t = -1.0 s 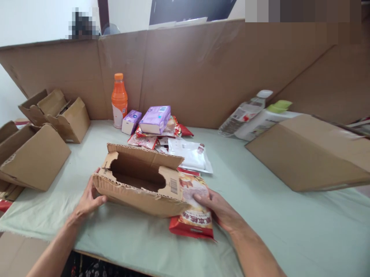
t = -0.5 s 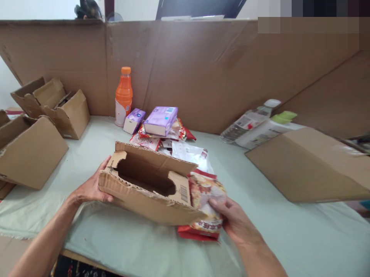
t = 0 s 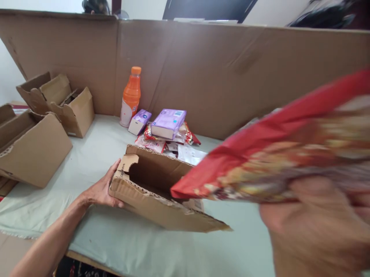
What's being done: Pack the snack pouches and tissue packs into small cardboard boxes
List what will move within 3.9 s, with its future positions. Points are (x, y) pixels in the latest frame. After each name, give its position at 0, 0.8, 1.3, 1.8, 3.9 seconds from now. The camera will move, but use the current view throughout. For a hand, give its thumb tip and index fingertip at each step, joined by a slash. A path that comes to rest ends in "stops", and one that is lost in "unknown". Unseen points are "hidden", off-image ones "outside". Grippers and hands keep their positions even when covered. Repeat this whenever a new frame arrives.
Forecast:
small open cardboard box: (159, 191) (156, 192) (159, 195) (160, 195) (169, 198)
red and cream snack pouch: (283, 150) (151, 177) (143, 185) (145, 193) (170, 205)
left hand: (122, 211)/(120, 158) (121, 212)/(116, 159) (124, 216)/(123, 164) (123, 214)/(121, 162) (144, 214)/(151, 220)
right hand: (285, 165)/(251, 148) (175, 181)/(179, 197) (154, 191)/(160, 201) (162, 196)/(165, 208) unknown

